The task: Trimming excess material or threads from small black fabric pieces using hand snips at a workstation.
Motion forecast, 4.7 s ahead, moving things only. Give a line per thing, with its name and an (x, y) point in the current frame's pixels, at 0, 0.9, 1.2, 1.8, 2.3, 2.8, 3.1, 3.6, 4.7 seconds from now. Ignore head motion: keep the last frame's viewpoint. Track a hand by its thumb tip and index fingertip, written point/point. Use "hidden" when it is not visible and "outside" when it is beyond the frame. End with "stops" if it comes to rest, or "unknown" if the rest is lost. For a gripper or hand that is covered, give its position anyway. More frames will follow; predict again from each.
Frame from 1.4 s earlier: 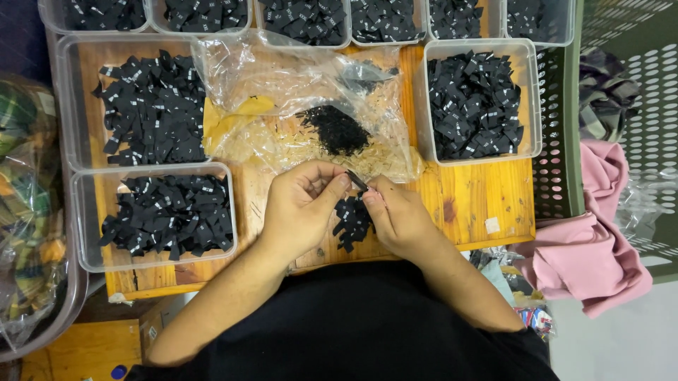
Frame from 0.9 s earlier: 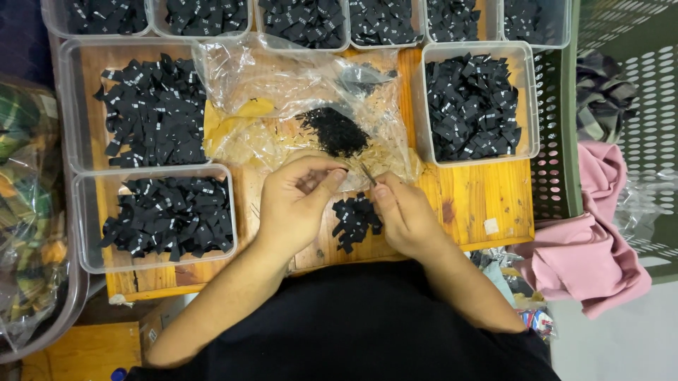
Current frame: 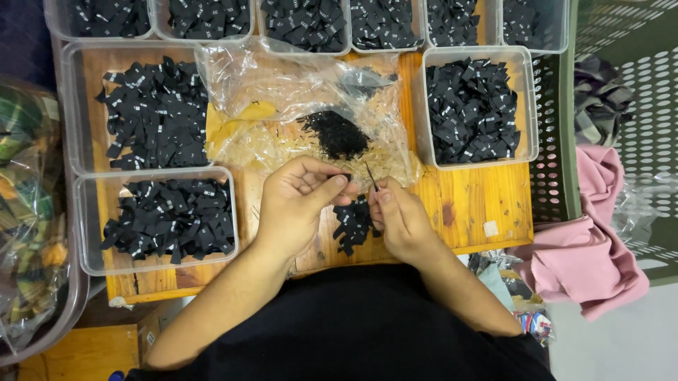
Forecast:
small metal thread snips: (373, 180) (369, 179) (365, 184) (360, 188) (358, 189) (359, 190) (358, 189) (357, 188) (358, 178)
left hand: (343, 179)/(341, 169) (342, 180)/(342, 164) (343, 181)/(344, 170) (345, 182)/(347, 177) (346, 183)/(348, 178) (349, 187)/(351, 180) (348, 185)/(350, 180) (348, 184)/(350, 180) (341, 174)/(345, 171)
right hand: (386, 188)/(367, 206) (383, 190)/(364, 206) (378, 192)/(364, 205) (369, 199)/(361, 198) (364, 200)/(358, 196) (367, 197)/(357, 199) (368, 195)/(357, 198) (367, 196)/(358, 201) (374, 184)/(366, 209)

